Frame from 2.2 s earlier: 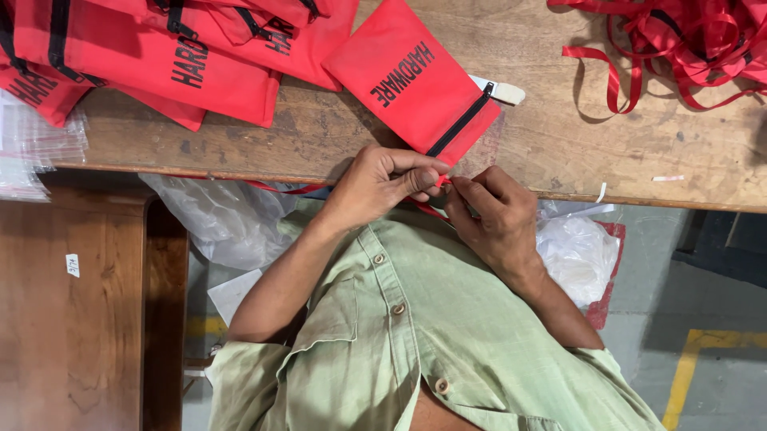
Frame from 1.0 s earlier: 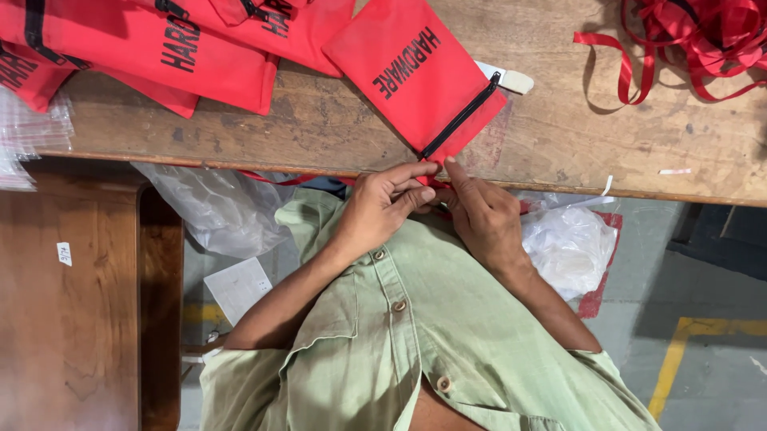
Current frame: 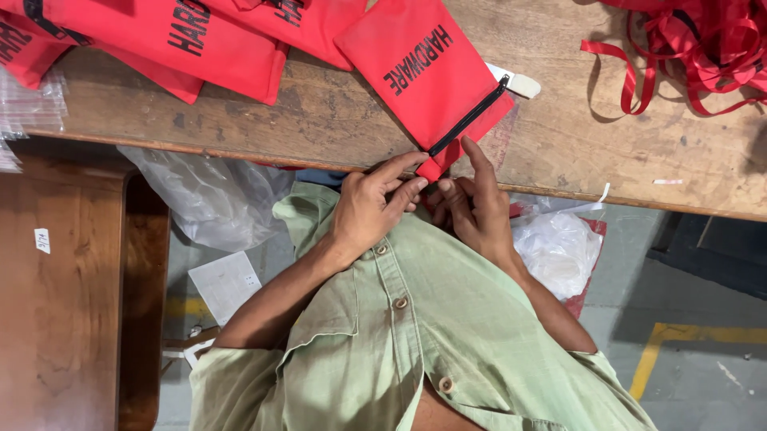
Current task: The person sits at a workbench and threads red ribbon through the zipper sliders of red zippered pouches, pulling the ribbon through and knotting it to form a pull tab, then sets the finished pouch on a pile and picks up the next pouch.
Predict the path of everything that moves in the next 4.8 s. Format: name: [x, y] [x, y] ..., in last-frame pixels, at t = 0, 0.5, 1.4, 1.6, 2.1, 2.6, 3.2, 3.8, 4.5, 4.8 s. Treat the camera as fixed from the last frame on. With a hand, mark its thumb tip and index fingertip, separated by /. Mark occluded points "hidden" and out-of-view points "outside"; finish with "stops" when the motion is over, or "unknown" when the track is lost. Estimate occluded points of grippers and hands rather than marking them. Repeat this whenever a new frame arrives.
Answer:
red HARDWARE zipper pouch: [424, 79] [426, 79] [427, 81] [428, 81] [428, 82] [429, 84] [425, 84] [431, 85] [416, 102] [394, 107]
long red ribbon: [434, 194] [435, 196] [432, 193] [432, 192] [428, 190] [425, 192] [423, 188] [419, 190] [405, 200] [303, 228]
left hand: [424, 183]/[425, 154] [426, 186]/[426, 156] [419, 178]/[418, 169] [419, 179]/[417, 171] [416, 179]/[415, 174] [410, 177]/[407, 172] [401, 174]/[399, 166] [393, 178]/[406, 155] [404, 202]/[398, 186] [405, 213]/[390, 179]
right hand: [443, 184]/[466, 138] [447, 178]/[472, 130] [443, 180]/[471, 131] [439, 183]/[465, 133] [434, 186]/[433, 155] [438, 185]/[433, 158] [438, 187]/[434, 159] [433, 191]/[430, 163] [412, 192]/[403, 170] [394, 172]/[382, 167]

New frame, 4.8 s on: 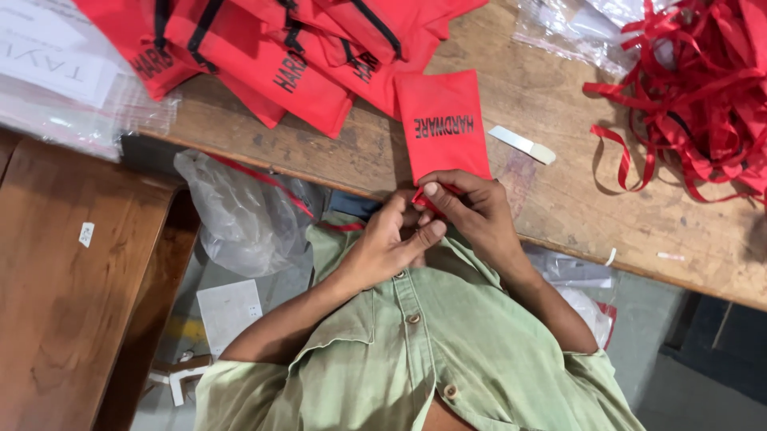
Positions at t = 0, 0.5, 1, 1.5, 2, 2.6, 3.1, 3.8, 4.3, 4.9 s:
red HARDWARE zipper pouch: [442, 134] [445, 142] [400, 169] [299, 252] [186, 324] [151, 372] [162, 371] [193, 314] [215, 361] [264, 196]
long red ribbon: [348, 227] [405, 225] [336, 220] [219, 314] [83, 297] [93, 406] [126, 300] [166, 279] [80, 362] [156, 199]
left hand: [440, 227]/[429, 197] [393, 238]/[410, 231] [319, 223]/[329, 231] [186, 227]/[222, 237] [51, 330]/[64, 301] [34, 350]/[93, 352] [92, 349]/[124, 325] [153, 312]/[143, 290] [185, 319]/[192, 306] [141, 310]/[123, 306]
right hand: [434, 189]/[424, 184] [435, 188]/[438, 175] [381, 209]/[375, 202] [270, 208]/[269, 205] [121, 231]/[123, 231] [88, 312]/[99, 299] [130, 262]/[139, 258] [178, 258]/[171, 253] unknown

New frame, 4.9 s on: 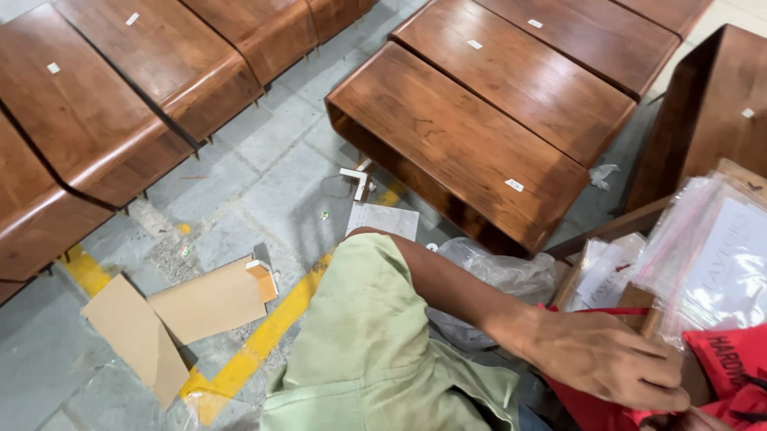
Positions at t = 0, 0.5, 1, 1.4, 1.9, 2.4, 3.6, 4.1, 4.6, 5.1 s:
red HARDWARE zipper pouch: [593, 405] [568, 409] [647, 406] [667, 381] [660, 363] [652, 405] [679, 423] [672, 418] [666, 385] [640, 413]
long red ribbon: [605, 311] [643, 317] [645, 349] [611, 347] [677, 349] [676, 324] [727, 376] [729, 384] [657, 369] [675, 370]
left hand: [654, 395]/[679, 400] [651, 415]/[708, 413] [670, 368]/[674, 368] [685, 360]/[681, 371] [677, 340]/[671, 337] [659, 375]/[652, 388] [673, 395]/[720, 399] [667, 393]/[719, 406] [668, 365]/[673, 356] [669, 354]/[661, 362]
right hand: [670, 389]/[661, 381] [670, 410]/[659, 395] [621, 374]/[640, 359] [663, 380]/[730, 378] [705, 386]/[715, 388] [678, 410]/[695, 388] [703, 401]/[703, 393] [682, 395]/[658, 384] [651, 385]/[661, 372] [675, 390]/[708, 387]

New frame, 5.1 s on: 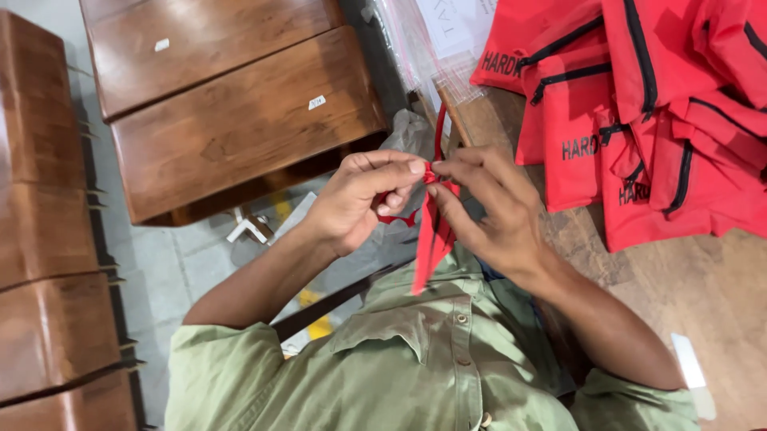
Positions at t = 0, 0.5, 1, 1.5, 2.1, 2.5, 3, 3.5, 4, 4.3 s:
red HARDWARE zipper pouch: [434, 233] [429, 192] [419, 200] [425, 195] [515, 207] outside outside stops
long red ribbon: [425, 175] [408, 147] [411, 171] [415, 168] [485, 212] [670, 272] [592, 268] [605, 292] [633, 321] [532, 208]
small blade with taped handle: [692, 374] [692, 374] [692, 374] [692, 374] [692, 374] [692, 374] [765, 365] [633, 296] [630, 348] [741, 369]
left hand: [413, 167]/[421, 176] [410, 172]/[422, 181] [408, 167]/[421, 178] [404, 158]/[416, 164] [461, 208]/[463, 212] [630, 259]/[621, 256] [575, 269]/[572, 271] [591, 293]/[589, 295] [610, 296]/[659, 318] [596, 266]/[669, 227]
right hand: [439, 188]/[443, 167] [438, 181]/[441, 176] [434, 184]/[435, 169] [451, 187]/[452, 184] [576, 231]/[552, 178] outside [736, 389]/[760, 385] [637, 323]/[616, 315] [641, 360]/[611, 354] [734, 399]/[696, 396]

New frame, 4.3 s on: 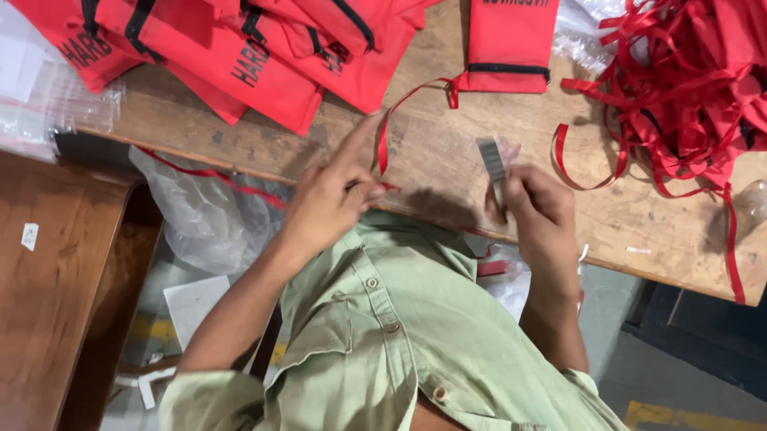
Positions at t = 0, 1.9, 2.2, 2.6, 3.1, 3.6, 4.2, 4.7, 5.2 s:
red HARDWARE zipper pouch: [511, 36] hidden outside outside outside [715, 61] hidden hidden hidden
red HARDWARE zipper pouch: hidden hidden hidden hidden hidden hidden [445, 62] [357, 121] [362, 113]
long red ribbon: [276, 201] [324, 149] [326, 149] [330, 155] [331, 158] [231, 209] [255, 211] [288, 211] [339, 209]
small blade with taped handle: [495, 171] [481, 116] stops
left hand: [369, 184]/[370, 112] [323, 151]/[299, 86] [325, 151]/[304, 89] [326, 158]/[311, 96] [321, 161]/[320, 106] [339, 189]/[344, 143] [366, 217]/[372, 184] [388, 212]/[392, 210] [428, 198]/[408, 168]

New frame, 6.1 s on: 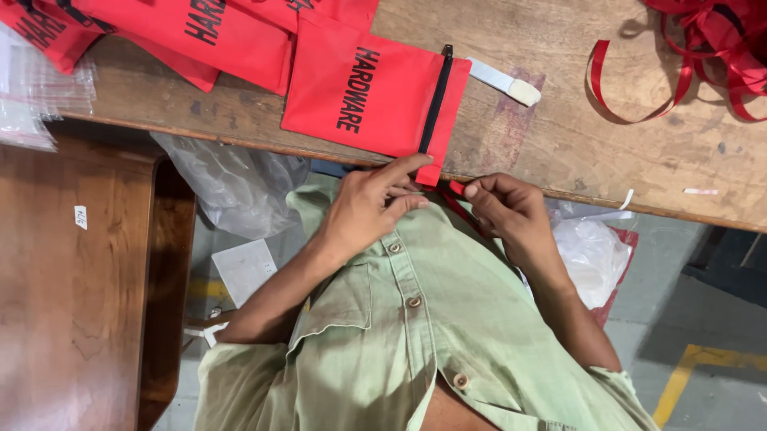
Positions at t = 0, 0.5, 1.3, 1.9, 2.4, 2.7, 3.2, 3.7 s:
red HARDWARE zipper pouch: [374, 96] [374, 97] [372, 98] [373, 96] [377, 97] [383, 97] [382, 95] [368, 111]
long red ribbon: [455, 192] [449, 186] [443, 186] [444, 186] [442, 189] [443, 187] [437, 184] hidden
left hand: [423, 200]/[426, 156] [425, 191]/[427, 162] [423, 193]/[426, 162] [423, 192]/[426, 161] [425, 194]/[427, 163] [415, 189]/[424, 162] [412, 181]/[415, 167] [400, 192]/[394, 184]
right hand: [473, 187]/[467, 194] [467, 183]/[463, 191] [459, 185]/[458, 191] [460, 184]/[460, 189] [449, 181]/[446, 186] [444, 185]/[449, 183] [439, 183]/[461, 171] [417, 194]/[413, 171]

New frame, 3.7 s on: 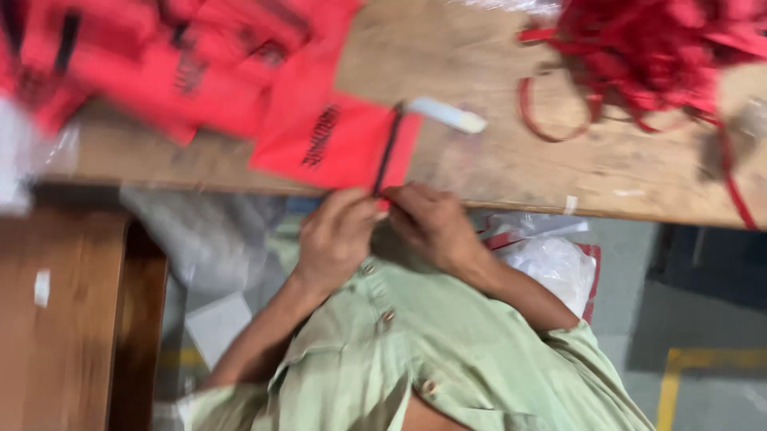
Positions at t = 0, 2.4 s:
red HARDWARE zipper pouch: [336, 144] [298, 224]
left hand: [375, 213]/[368, 206] [262, 203]/[275, 182]
right hand: [392, 213]/[385, 192] [322, 231]/[312, 220]

